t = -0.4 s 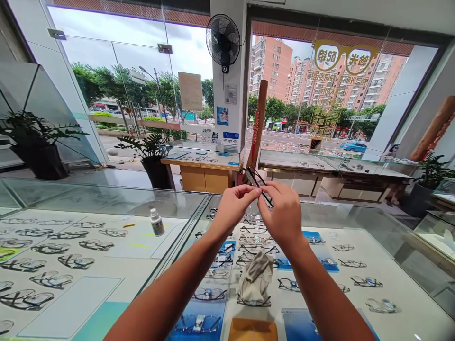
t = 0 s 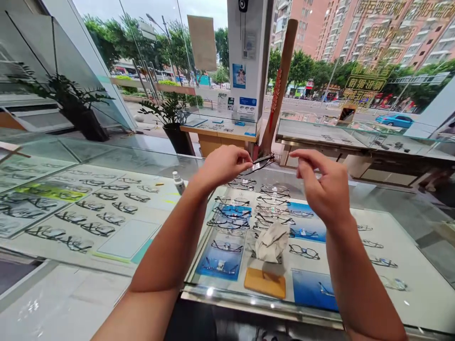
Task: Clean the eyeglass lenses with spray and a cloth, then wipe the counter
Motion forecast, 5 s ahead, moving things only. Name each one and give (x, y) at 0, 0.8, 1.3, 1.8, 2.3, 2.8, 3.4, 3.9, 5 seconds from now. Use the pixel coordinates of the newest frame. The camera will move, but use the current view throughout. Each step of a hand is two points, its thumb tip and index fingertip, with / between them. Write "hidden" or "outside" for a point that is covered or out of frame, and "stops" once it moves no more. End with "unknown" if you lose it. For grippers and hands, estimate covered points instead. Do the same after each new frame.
black-framed eyeglasses: (257, 165) (244, 187) (244, 186) (245, 186) (245, 180) (261, 144) (257, 138) (256, 160) (253, 165)
left hand: (251, 166)/(251, 169) (235, 196)/(237, 193) (235, 194)/(237, 192) (237, 187)/(240, 184) (242, 181)/(242, 180) (262, 146)/(261, 148) (261, 139)/(258, 142) (259, 161)/(258, 162) (254, 167)/(254, 168)
right hand: (301, 162)/(291, 162) (286, 165)/(307, 197) (297, 160)/(316, 196) (289, 164)/(310, 194) (277, 172)/(295, 196) (223, 220)/(212, 213) (212, 243)/(203, 238) (219, 265)/(216, 265) (264, 214)/(264, 221)

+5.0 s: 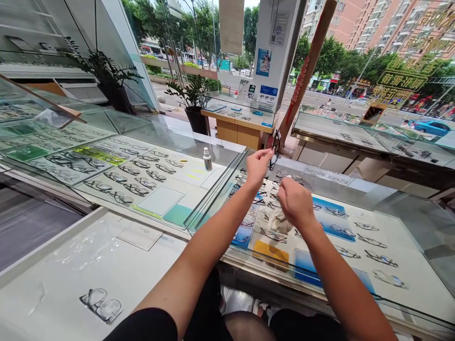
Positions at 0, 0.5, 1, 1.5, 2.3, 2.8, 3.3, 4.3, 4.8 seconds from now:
black-framed eyeglasses: (274, 150) (296, 172) (294, 168) (292, 169) (302, 173) (293, 171) (297, 178) (320, 181) (325, 180)
left hand: (276, 151)/(275, 152) (297, 172)/(295, 173) (292, 171)/(290, 172) (293, 172)/(290, 174) (295, 174)/(292, 175) (282, 161)/(278, 162) (295, 176)/(293, 176) (243, 147)/(230, 132) (214, 162)/(196, 156)
right hand: (281, 191)/(280, 197) (298, 176)/(296, 178) (308, 174)/(304, 175) (317, 172)/(321, 170) (303, 176)/(301, 180) (314, 174)/(313, 178) (291, 180)/(292, 174) (300, 177)/(297, 177) (309, 177)/(304, 174)

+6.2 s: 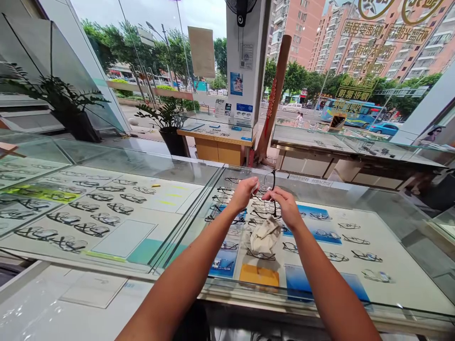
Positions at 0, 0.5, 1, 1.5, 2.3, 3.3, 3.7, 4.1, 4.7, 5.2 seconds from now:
black-framed eyeglasses: (271, 190) (279, 186) (288, 185) (292, 185) (296, 189) (297, 188) (293, 188) (281, 193) (276, 195) (273, 197)
small spray bottle with white cap: (252, 189) (256, 190) (227, 176) (203, 165) (191, 179) (194, 181) stops
beige cleaning cloth: (264, 236) (264, 236) (264, 236) (264, 236) (264, 236) (269, 238) (262, 211) (262, 197) (267, 200) (267, 202)
left hand: (258, 177)/(257, 192) (262, 180)/(258, 193) (265, 185)/(258, 196) (211, 167)/(208, 167) (199, 180)/(184, 175) (271, 228)/(268, 226) (261, 193)/(257, 194) (261, 180)/(253, 182) (268, 180)/(265, 190) (273, 184)/(262, 188)
right hand: (270, 192)/(265, 200) (278, 187)/(271, 193) (286, 183)/(279, 187) (289, 182)/(283, 186) (295, 185)/(287, 189) (295, 185)/(289, 189) (292, 186)/(285, 190) (280, 192)/(273, 197) (273, 196)/(268, 204) (270, 199)/(265, 208)

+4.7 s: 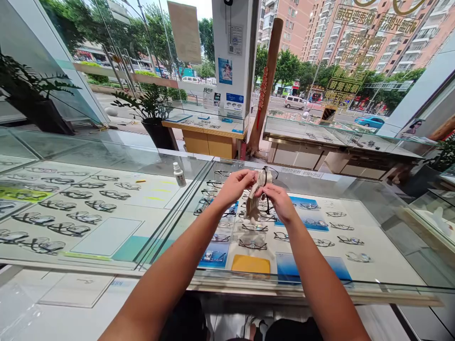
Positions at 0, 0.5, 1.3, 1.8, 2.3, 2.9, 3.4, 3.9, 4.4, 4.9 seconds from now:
beige cleaning cloth: (256, 192) (256, 194) (261, 185) (261, 183) (259, 187) (260, 182) (258, 187) (258, 182) (259, 184) (258, 186)
left hand: (257, 173)/(255, 183) (262, 176)/(251, 181) (261, 177)/(259, 184) (266, 186)/(262, 178) (262, 176)/(261, 184) (266, 191)/(264, 182) (258, 173)/(258, 185) (265, 185)/(261, 181) (263, 184)/(263, 180) (260, 177)/(263, 185)

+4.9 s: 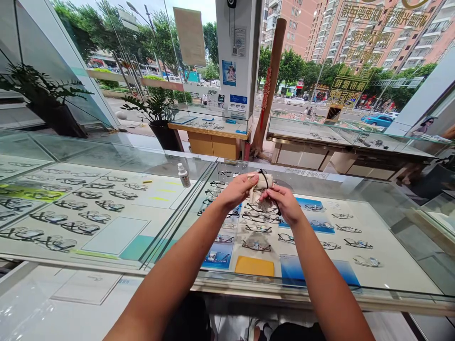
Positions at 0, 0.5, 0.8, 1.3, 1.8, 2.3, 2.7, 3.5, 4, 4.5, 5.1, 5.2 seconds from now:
black-framed eyeglasses: (265, 187) (266, 188) (267, 187) (269, 185) (270, 184) (287, 178) (280, 179) (277, 181) (278, 183) (279, 184) (270, 177) (271, 177)
beige cleaning cloth: (261, 187) (261, 187) (262, 184) (263, 182) (265, 184) (272, 193) (272, 199) (271, 198) (269, 197) (272, 195) (266, 194) (264, 192)
left hand: (263, 178)/(267, 186) (262, 174)/(264, 186) (269, 187)/(267, 184) (267, 184)/(270, 181) (262, 173)/(270, 180) (269, 181)/(277, 187) (274, 185)/(280, 195) (281, 200)/(280, 196) (277, 186)/(279, 187) (277, 193)/(281, 190) (269, 180)/(270, 186) (271, 182)/(269, 186)
right hand: (265, 190)/(262, 198) (265, 191)/(261, 199) (266, 190)/(263, 197) (268, 189)/(264, 196) (268, 187)/(264, 193) (290, 177)/(286, 181) (280, 180)/(276, 185) (277, 182)/(271, 184) (276, 182)/(271, 188) (279, 180)/(277, 182) (273, 181)/(271, 181) (273, 181)/(271, 183)

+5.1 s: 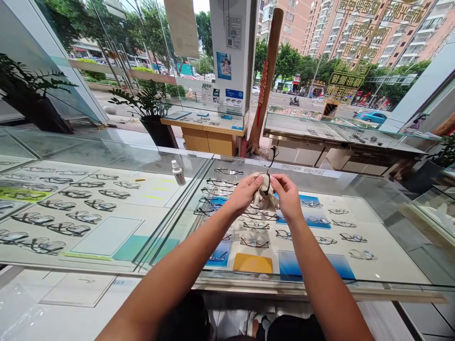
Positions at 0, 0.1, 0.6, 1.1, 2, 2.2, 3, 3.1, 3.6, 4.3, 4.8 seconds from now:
black-framed eyeglasses: (268, 174) (269, 175) (272, 176) (275, 181) stops
left hand: (266, 178)/(268, 183) (269, 180)/(267, 184) (272, 183)/(267, 187) (272, 188)/(269, 195) (274, 193)/(271, 193) (272, 184)/(266, 192) (273, 183)/(270, 194) (275, 186)/(271, 196) (273, 182)/(270, 192) (273, 182)/(270, 193) (277, 188)/(270, 194)

